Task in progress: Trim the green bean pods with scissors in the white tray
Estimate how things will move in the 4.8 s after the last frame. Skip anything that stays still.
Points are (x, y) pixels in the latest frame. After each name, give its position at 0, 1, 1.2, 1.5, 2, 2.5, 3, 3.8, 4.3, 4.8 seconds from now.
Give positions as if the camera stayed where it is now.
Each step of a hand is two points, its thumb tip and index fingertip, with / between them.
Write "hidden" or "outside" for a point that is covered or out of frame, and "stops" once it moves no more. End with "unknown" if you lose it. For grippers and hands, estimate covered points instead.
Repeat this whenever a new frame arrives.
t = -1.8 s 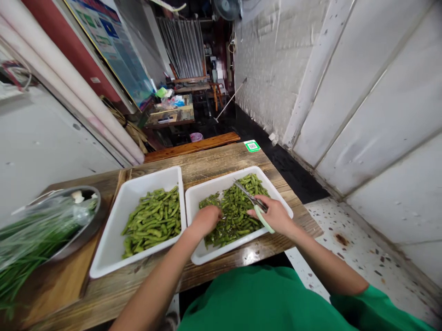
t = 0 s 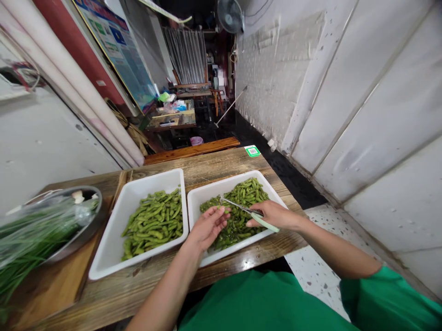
scissors with pale green handles: (251, 214) (247, 216) (246, 217) (253, 216) (260, 205) (252, 212) (249, 218) (247, 212) (248, 217) (254, 208)
small handful of green bean pods: (220, 212) (224, 208) (223, 209) (218, 211) (221, 207) (223, 204) (223, 215) (215, 210) (220, 215) (163, 201)
left hand: (225, 210)/(223, 211) (225, 209)/(223, 207) (225, 211)/(223, 209) (218, 210)/(215, 209) (229, 196)/(229, 197) (232, 204)/(232, 204) (229, 214)/(227, 215) (225, 208)/(223, 207) (232, 213)/(232, 219) (176, 205)/(172, 197)
right hand: (249, 227)/(255, 223) (244, 232)/(246, 219) (244, 231)/(249, 225) (252, 228)/(256, 221) (258, 215)/(260, 207) (250, 225)/(253, 214) (247, 232)/(255, 226) (246, 227)/(246, 215) (248, 231)/(249, 222) (253, 221)/(253, 211)

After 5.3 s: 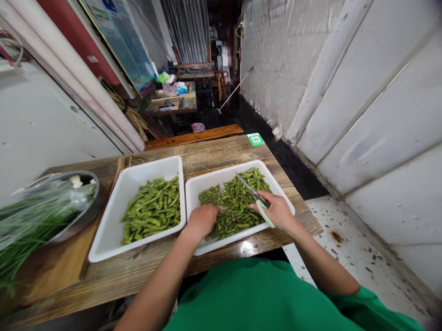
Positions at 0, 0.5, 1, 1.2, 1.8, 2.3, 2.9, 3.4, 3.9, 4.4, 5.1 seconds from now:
scissors with pale green handles: (256, 197) (256, 197) (246, 207) (243, 208) (244, 208) (244, 210) (245, 207) (248, 208) (243, 209) (245, 211) (257, 198)
small handful of green bean pods: hidden (225, 214) (218, 202) (214, 202) (216, 200) (224, 211) (208, 196) (207, 195) (212, 200) (215, 203) (218, 202)
left hand: (216, 221)/(218, 218) (226, 218)/(229, 214) (225, 206)/(220, 205) (223, 206)/(220, 204) (221, 202)/(223, 202) (225, 206)/(229, 211) (214, 198)/(214, 196) (212, 197)/(211, 195) (216, 202)/(213, 201) (219, 205)/(218, 205) (222, 204)/(220, 207)
right hand: (252, 206)/(255, 195) (253, 206)/(254, 195) (244, 222)/(245, 204) (240, 224)/(242, 207) (241, 222)/(243, 211) (241, 225)/(245, 216) (244, 224)/(244, 202) (247, 222)/(248, 201) (238, 225)/(240, 207) (242, 224)/(247, 218) (255, 209)/(256, 198)

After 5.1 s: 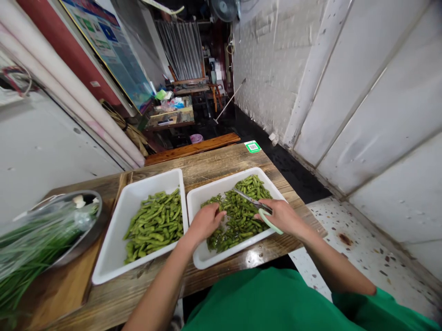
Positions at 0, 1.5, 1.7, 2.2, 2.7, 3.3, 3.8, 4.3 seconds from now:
scissors with pale green handles: (258, 205) (253, 210) (250, 212) (247, 215) (248, 217) (248, 214) (245, 214) (250, 219)
small handful of green bean pods: (220, 211) (213, 208) (209, 206) (208, 209) (212, 212) (208, 205) (211, 208) (213, 213)
left hand: (224, 214)/(222, 217) (226, 208)/(223, 205) (223, 207)/(222, 202) (223, 209)/(220, 208) (227, 213)/(223, 214) (216, 207)/(215, 202) (220, 210)/(219, 205) (223, 215)/(221, 211)
right hand: (256, 215)/(256, 205) (252, 225)/(251, 211) (250, 228)/(250, 215) (246, 234)/(246, 213) (248, 235)/(250, 222) (246, 233)/(248, 214) (243, 231)/(246, 216) (249, 234)/(252, 225)

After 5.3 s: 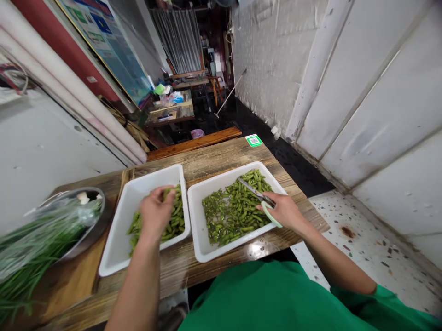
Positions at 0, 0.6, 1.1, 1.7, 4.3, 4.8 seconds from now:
scissors with pale green handles: (260, 197) (261, 197) (259, 197) (251, 208) (260, 194) (253, 208)
right hand: (260, 207)/(260, 197) (260, 206)/(261, 196) (259, 207)/(260, 197) (251, 224)/(250, 203) (261, 209)/(261, 198) (252, 226)/(252, 207)

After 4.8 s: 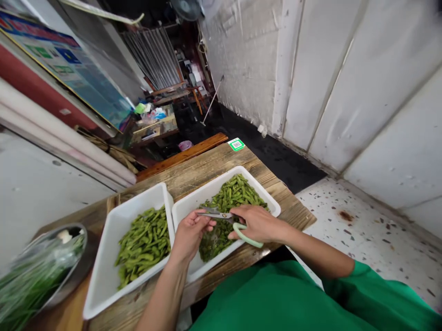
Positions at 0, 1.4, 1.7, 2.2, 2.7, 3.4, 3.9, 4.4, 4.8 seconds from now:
scissors with pale green handles: (232, 219) (240, 210) (242, 210) (241, 207) (230, 219) (231, 222) (228, 221) (228, 220) (231, 224)
small handful of green bean pods: (203, 217) hidden hidden hidden (203, 221) (205, 225) (202, 221) (206, 224) (212, 227)
left hand: (210, 218)/(207, 213) (219, 247)/(226, 243) (206, 227)/(211, 227) (216, 223)/(219, 221) (210, 220)/(210, 213) (215, 224)/(214, 219) (204, 218)/(204, 214) (214, 224)/(215, 224) (219, 231)/(221, 229)
right hand: (230, 238)/(232, 218) (240, 224)/(241, 209) (242, 223)/(243, 208) (241, 223)/(241, 206) (228, 232)/(230, 219) (228, 234)/(243, 228) (225, 232)/(236, 227) (225, 235)/(233, 223) (230, 237)/(239, 229)

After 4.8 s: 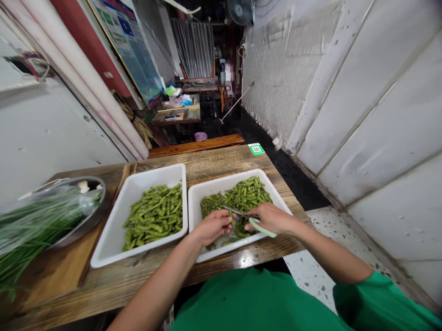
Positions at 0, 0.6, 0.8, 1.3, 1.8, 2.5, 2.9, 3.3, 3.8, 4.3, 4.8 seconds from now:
scissors with pale green handles: (248, 217) (255, 208) (255, 210) (251, 211) (250, 213) (254, 211) (251, 215) (250, 216) (256, 206) (255, 208) (250, 210)
small handful of green bean pods: (229, 215) (225, 210) (224, 209) (221, 205) (218, 209) (219, 206) (220, 209) (219, 211) hidden hidden hidden
left hand: (235, 221)/(236, 219) (220, 213)/(222, 213) (219, 214)/(221, 213) (229, 206)/(231, 206) (229, 209)/(230, 207) (229, 206)/(229, 202) (232, 208)/(229, 206) (233, 210)/(233, 213) (171, 201)/(169, 192) (221, 222)/(221, 226) (225, 209)/(226, 205)
right hand: (247, 228)/(253, 225) (253, 218)/(257, 212) (252, 219)/(256, 212) (250, 224)/(251, 211) (250, 227)/(251, 217) (252, 226)/(254, 217) (249, 227)/(251, 217) (248, 226)/(252, 222) (255, 218)/(257, 208) (253, 218)/(254, 207) (250, 225)/(251, 207)

